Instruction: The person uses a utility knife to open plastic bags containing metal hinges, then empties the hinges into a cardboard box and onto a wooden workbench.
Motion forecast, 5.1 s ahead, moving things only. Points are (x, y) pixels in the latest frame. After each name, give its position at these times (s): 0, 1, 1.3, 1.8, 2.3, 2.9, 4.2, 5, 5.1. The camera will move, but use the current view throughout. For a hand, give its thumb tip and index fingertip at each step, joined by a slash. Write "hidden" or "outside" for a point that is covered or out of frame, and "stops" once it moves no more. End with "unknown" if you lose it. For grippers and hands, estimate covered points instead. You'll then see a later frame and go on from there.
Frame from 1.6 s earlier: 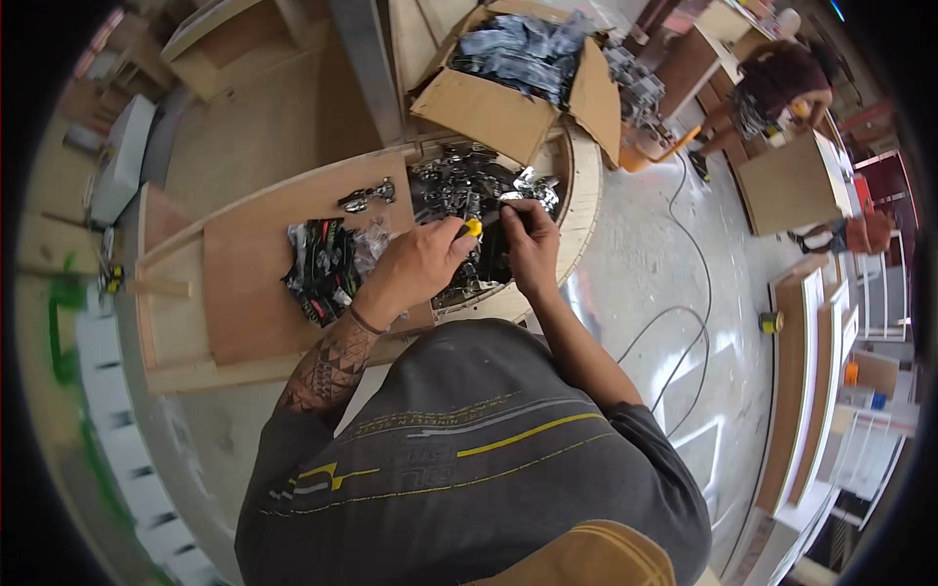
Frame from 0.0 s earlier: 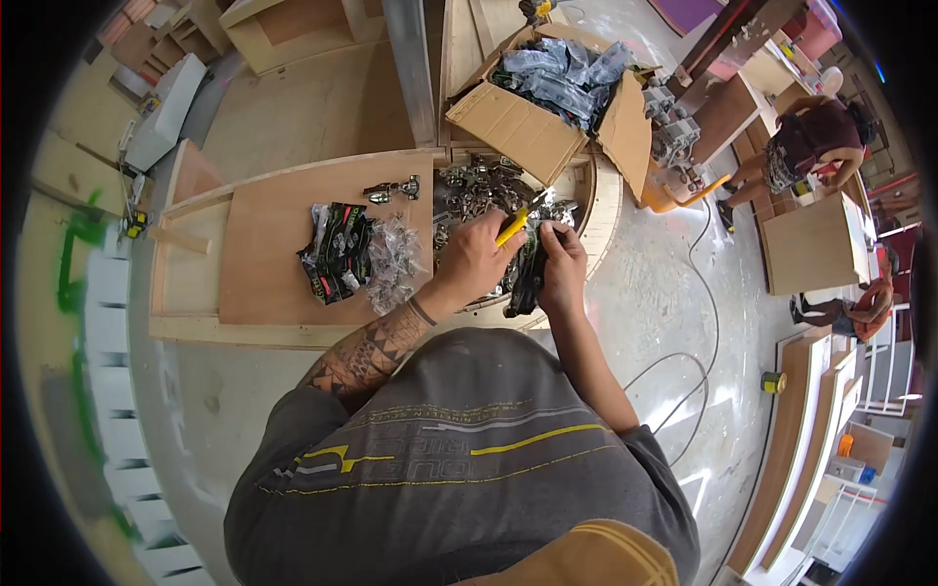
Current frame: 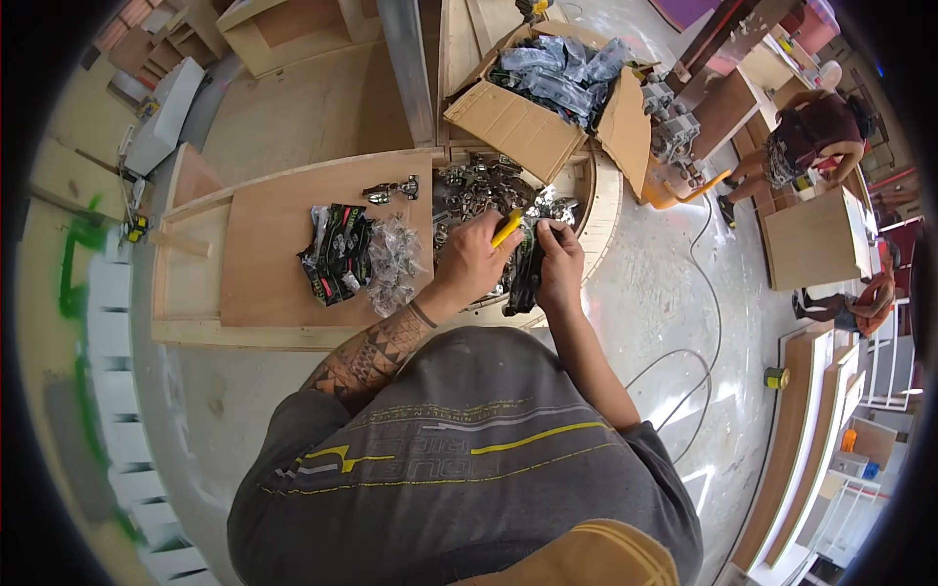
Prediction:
yellow utility knife: (507, 230) (427, 223) (347, 217) (299, 215) (340, 183) (430, 197) (343, 224) (308, 267) (320, 258)
black and green plastic hinge bag: (523, 274) (461, 240) (433, 210) (440, 254) (597, 110) (565, 97) hidden hidden hidden
pair of shiny metal hinges: hidden hidden (366, 203) (341, 203) (384, 189) (462, 226) hidden hidden hidden
small clear screw packet: hidden hidden hidden (404, 164) (404, 164) (404, 164) (403, 167) (388, 236) (392, 231)
left hand: (522, 236)/(505, 233) (437, 223)/(427, 223) (363, 211)/(366, 217) (317, 210)/(321, 215) (359, 186)/(361, 192) (433, 208)/(426, 204) (357, 229)/(353, 225) (319, 263)/(309, 266) (334, 259)/(317, 259)
right hand: (545, 220)/(539, 223) (457, 197)/(451, 202) (459, 172)/(450, 178) (434, 246)/(433, 234) (598, 106)/(607, 100) (561, 97)/(564, 96) (423, 177)/(414, 165) (396, 242)/(386, 233) (400, 238)/(392, 229)

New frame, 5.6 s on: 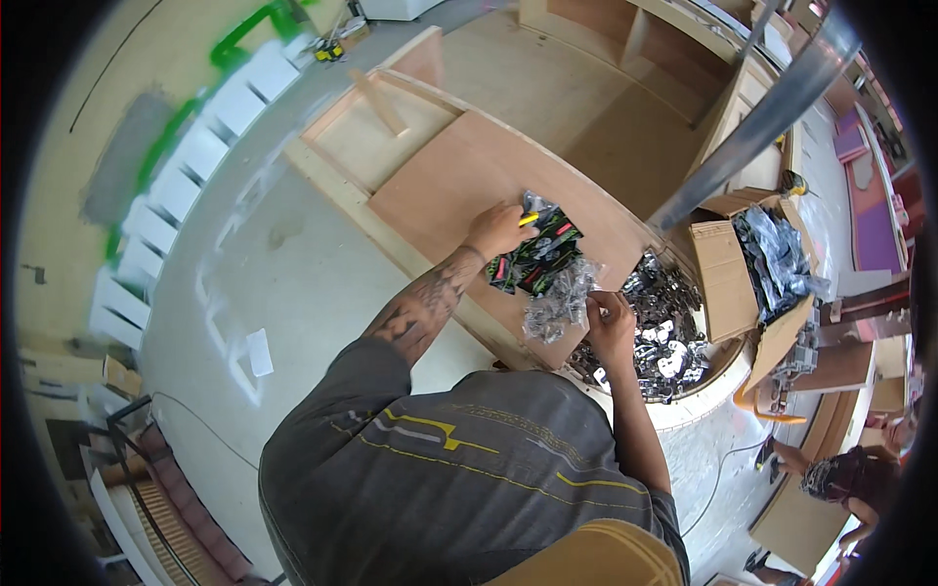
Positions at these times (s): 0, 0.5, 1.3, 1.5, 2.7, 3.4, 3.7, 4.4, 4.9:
yellow utility knife: (528, 220) (522, 199) (645, 305) (654, 309) (662, 327) (671, 312) (660, 353) (646, 290) (647, 307)
clear and black plastic hinge bag: (533, 207) (543, 193) (631, 352) (635, 355) (656, 351) (672, 351) (659, 375) (622, 380) (631, 344)
left hand: (532, 229)/(515, 219) (536, 214)/(524, 210) (653, 324)/(645, 313) (661, 327)/(651, 322) (660, 332)/(649, 320) (677, 339)/(669, 336) (664, 376)/(654, 370) (664, 319)/(662, 315) (652, 328)/(653, 316)
right hand: (593, 301)/(594, 298) (606, 303)/(607, 294) (655, 339)/(655, 334) (662, 346)/(664, 340) (674, 355)/(680, 354) (685, 351)/(684, 348) (692, 358)/(682, 360) (715, 361)/(705, 361) (675, 323)/(666, 325)

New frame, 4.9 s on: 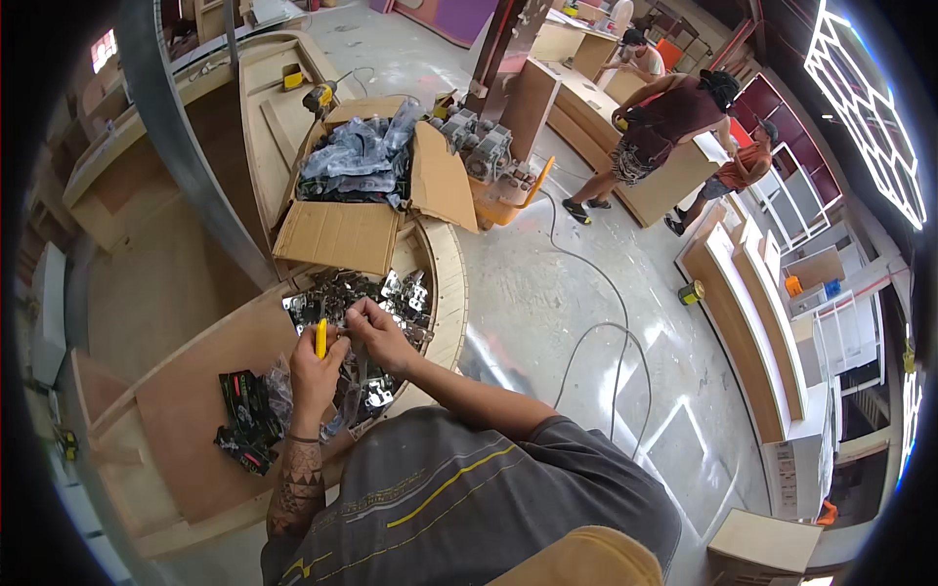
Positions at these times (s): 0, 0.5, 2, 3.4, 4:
yellow utility knife: (321, 338) (266, 357) (232, 448) (234, 456) (230, 445)
clear and black plastic hinge bag: (352, 366) (357, 371) (366, 229) (353, 169) (352, 153)
small clear screw packet: (337, 333) (297, 343) hidden hidden hidden
left hand: (343, 341)/(333, 334) (293, 350)/(289, 347) (240, 440)/(235, 442) (242, 447)/(240, 456) (247, 443)/(230, 448)
right hand: (349, 313)/(350, 321) (353, 311)/(349, 326) (354, 159)/(351, 162) (344, 190)/(355, 182) (356, 178)/(358, 159)

